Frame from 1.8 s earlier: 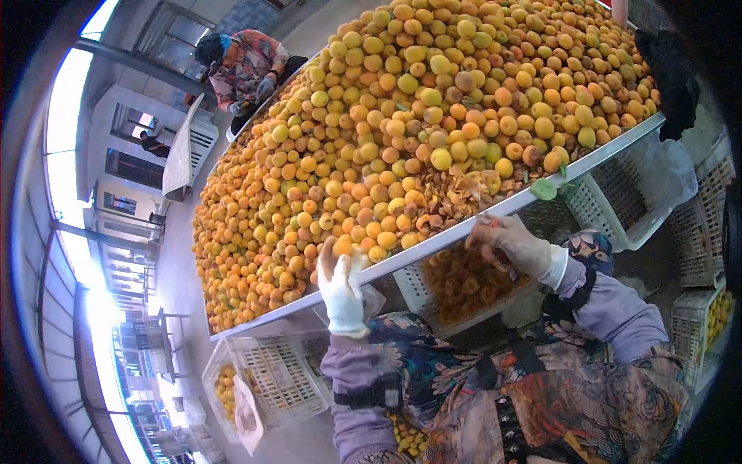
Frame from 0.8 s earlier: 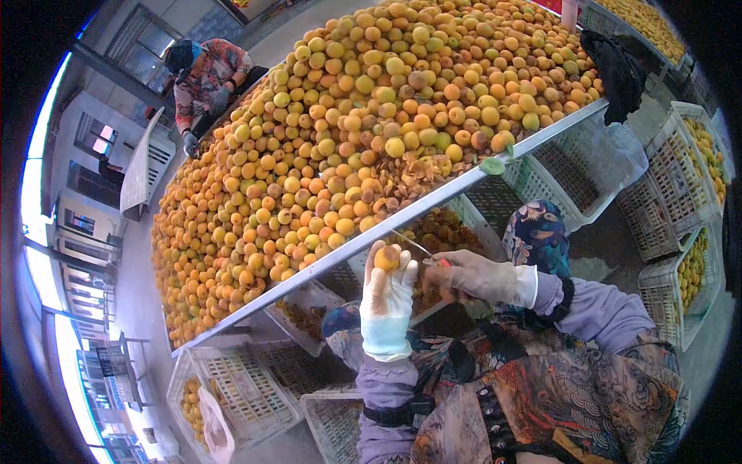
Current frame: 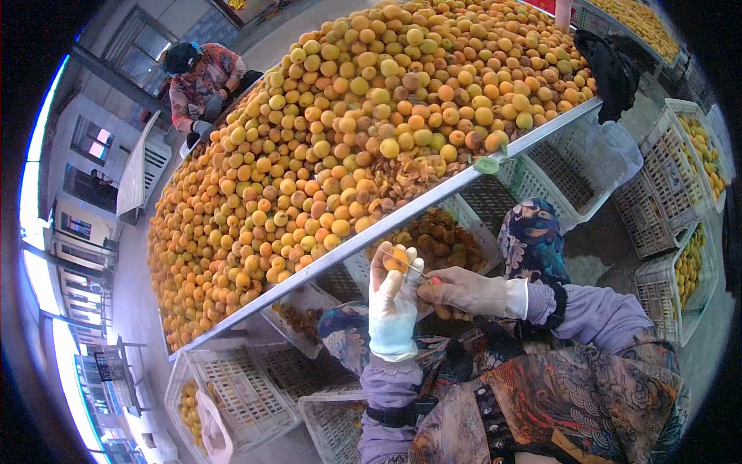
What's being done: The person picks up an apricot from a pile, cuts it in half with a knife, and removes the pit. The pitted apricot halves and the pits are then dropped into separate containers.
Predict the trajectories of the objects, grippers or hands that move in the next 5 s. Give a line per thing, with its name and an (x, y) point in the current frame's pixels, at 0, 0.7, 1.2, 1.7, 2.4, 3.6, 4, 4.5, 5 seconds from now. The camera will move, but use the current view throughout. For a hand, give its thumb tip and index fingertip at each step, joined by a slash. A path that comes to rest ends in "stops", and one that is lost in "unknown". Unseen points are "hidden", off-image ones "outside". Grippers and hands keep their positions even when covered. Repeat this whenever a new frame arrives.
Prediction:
red-handled pitting knife: (431, 280) (428, 277) (426, 272) (430, 278) (428, 273) (438, 237) (440, 238) (441, 241) (431, 243)
orange apricot: (395, 260) (404, 260) (405, 258) (404, 259) (408, 257) (428, 260) (421, 258) (416, 261) (388, 272)
left hand: (392, 273)/(386, 245) (398, 269)/(398, 249) (391, 266)/(411, 252) (381, 263)/(413, 250) (399, 261)/(409, 249) (443, 263)/(419, 247) (425, 257)/(418, 246) (393, 262)/(407, 252) (363, 270)/(391, 253)
right hand: (418, 290)/(427, 303) (412, 289)/(418, 303) (413, 287)/(422, 303) (411, 287)/(414, 299) (423, 281)/(430, 309) (426, 237)/(417, 253) (423, 238)/(420, 250) (422, 247)/(424, 256) (421, 253)/(425, 248)

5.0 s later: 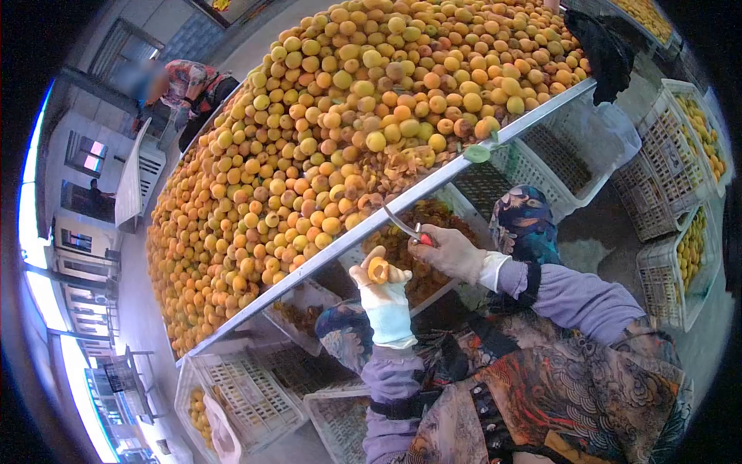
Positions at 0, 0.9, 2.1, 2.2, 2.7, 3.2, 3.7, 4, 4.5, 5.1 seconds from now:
red-handled pitting knife: (422, 238) (441, 182) (436, 251) (436, 211) (450, 221) (469, 185) (470, 184) (471, 183) (474, 194) (451, 164)
orange apricot: (378, 270) (422, 274) (440, 274) (442, 274) (447, 273) (449, 265) (453, 265) (460, 271) (463, 275) (430, 246)
left hand: (351, 270)/(380, 251) (439, 266)/(414, 250) (441, 269)/(442, 255) (432, 261)/(443, 255) (432, 249)/(459, 254) (424, 245)/(452, 257) (430, 247)/(455, 256) (443, 251)/(466, 265) (452, 256)/(464, 268) (412, 232)/(429, 231)
right hand: (411, 249)/(416, 243) (417, 199)/(425, 228) (416, 275)/(425, 268) (414, 225)/(425, 237) (421, 236)/(431, 246) (452, 184)/(462, 214) (452, 185)/(455, 216) (456, 187)/(462, 216) (457, 195)/(467, 217) (432, 161)/(435, 184)

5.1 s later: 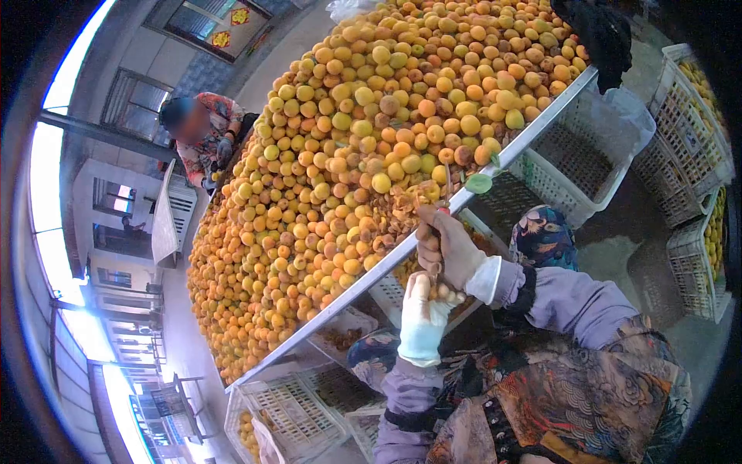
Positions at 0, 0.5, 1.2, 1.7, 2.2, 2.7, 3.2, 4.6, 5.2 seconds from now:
red-handled pitting knife: (444, 211) (460, 176) (437, 221) (428, 256) (414, 300) (420, 306) stops
yellow-orange apricot: hidden hidden (351, 265) (339, 266) (382, 296) (390, 301) (389, 303) (400, 301) (403, 300)
left hand: (416, 278)/(432, 275) (351, 233)/(355, 233) (355, 270)/(340, 260) (347, 271)/(332, 264) (386, 310)/(370, 281) (393, 315)/(377, 286) (391, 318)/(376, 287) (389, 307)/(403, 292) (387, 306)/(410, 293)
right hand: (426, 211)/(429, 234) (440, 170)/(437, 193) (416, 231)/(424, 242) (417, 268)/(424, 267) (413, 307)/(422, 323) (418, 315)/(429, 332) (418, 318)/(433, 339) (412, 317)/(421, 332) (416, 313)/(426, 331)

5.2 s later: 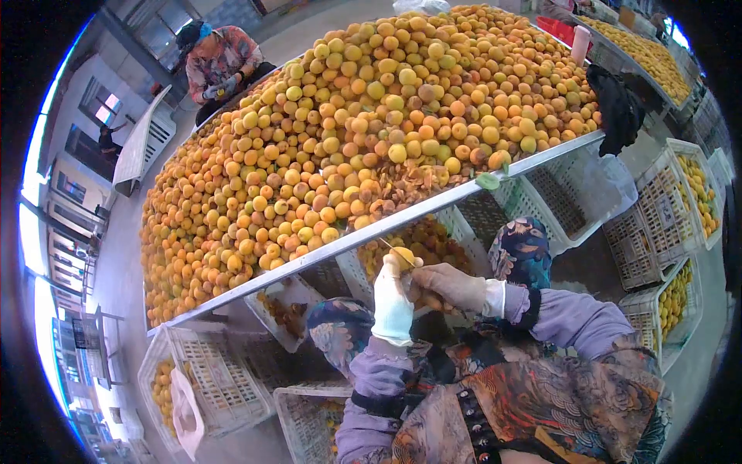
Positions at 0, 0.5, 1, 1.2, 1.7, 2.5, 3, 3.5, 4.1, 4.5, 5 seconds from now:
red-handled pitting knife: (414, 268) (418, 268) (421, 271) (445, 225) (427, 238) (435, 228) (442, 210) (466, 214) (468, 207) (469, 212) (459, 218)
yellow-orange apricot: (401, 259) (404, 259) (407, 257) (402, 260) (420, 267) (407, 266) (401, 282) (441, 298) (453, 296) (450, 296) (446, 293)
left hand: (386, 259)/(408, 255) (397, 256)/(407, 251) (389, 256)/(413, 250) (402, 260)/(398, 245) (437, 265)/(412, 248) (393, 262)/(402, 257) (374, 268)/(411, 274) (453, 298)/(443, 274) (449, 276)/(456, 265) (445, 276)/(458, 274) (438, 270)/(444, 272)
right hand: (415, 273)/(416, 297) (417, 271)/(419, 301) (420, 274)/(418, 300) (442, 230)/(431, 251) (416, 237)/(409, 248) (422, 230)/(418, 239) (428, 212)/(420, 225) (449, 221)/(458, 256) (461, 208)/(472, 236) (454, 220)/(469, 253) (440, 218)/(451, 237)

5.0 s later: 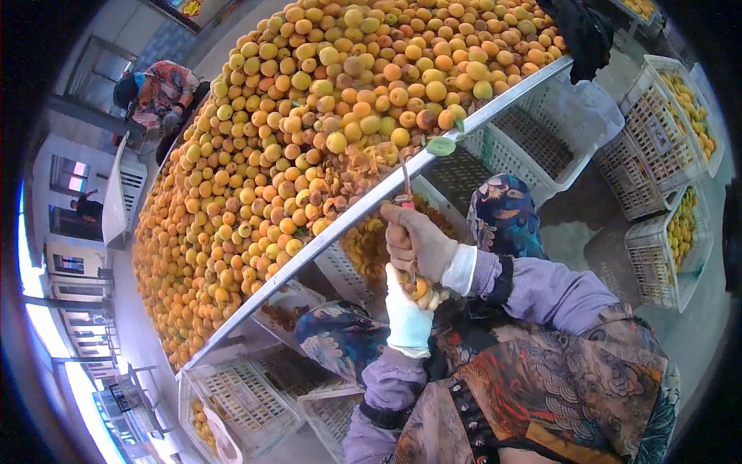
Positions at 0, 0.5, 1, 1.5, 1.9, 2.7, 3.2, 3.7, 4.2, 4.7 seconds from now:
red-handled pitting knife: (408, 205) (359, 133) (399, 162) (390, 189) (390, 195) (387, 198) (398, 221) (406, 281) (412, 278) (396, 252)
yellow-orange apricot: (416, 287) (339, 228) hidden hidden hidden hidden hidden hidden hidden hidden
blemished orange apricot: hidden hidden hidden hidden (283, 187) (310, 208) (348, 255) (372, 277) (378, 277) (356, 270)
left hand: (401, 266)/(410, 264) (325, 215)/(344, 216) (281, 212)/(281, 215) (283, 199)/(266, 195) (293, 192)/(273, 181) (302, 215)/(294, 196) (338, 264)/(338, 238) (381, 289)/(367, 261) (384, 292)/(374, 264) (360, 284)/(355, 256)
right hand: (386, 210)/(402, 229) (357, 129)/(354, 153) (377, 168)/(386, 190) (377, 201)/(382, 206) (377, 207)/(381, 213) (376, 206)/(381, 209) (394, 231)/(392, 253) (406, 296)/(418, 287) (412, 293)/(422, 282) (398, 263)/(408, 253)

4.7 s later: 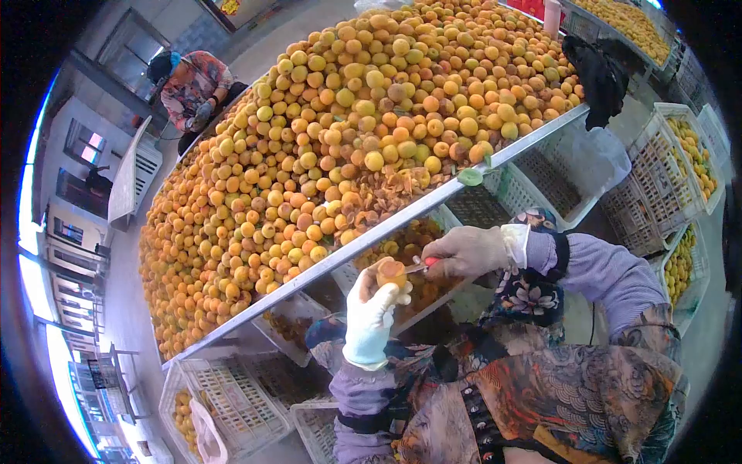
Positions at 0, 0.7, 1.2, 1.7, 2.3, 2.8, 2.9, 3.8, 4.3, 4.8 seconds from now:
red-handled pitting knife: (428, 263) (418, 254) (423, 281) (428, 293) (429, 294) (423, 287) (424, 293) (421, 288) (429, 289) (434, 282)
blemished orange apricot: (392, 275) (375, 276) (387, 277) (398, 292) (402, 292) (398, 282) (399, 280) (398, 276) (412, 277) (413, 274)
left hand: (396, 287)/(390, 263) (375, 291)/(365, 260) (388, 293)/(374, 258) (394, 309)/(387, 271) (396, 308)/(397, 271) (398, 294)/(394, 260) (394, 294)/(395, 262) (390, 282)/(399, 257) (389, 279)/(417, 261) (403, 278)/(413, 260)
right hand: (430, 273)/(437, 266) (418, 256)/(412, 290) (426, 285)/(425, 312) (436, 302)/(438, 326) (435, 301)/(435, 327) (428, 290)/(428, 325) (429, 295)/(426, 327) (425, 293)/(429, 322) (431, 294)/(431, 319) (436, 283)/(436, 315)

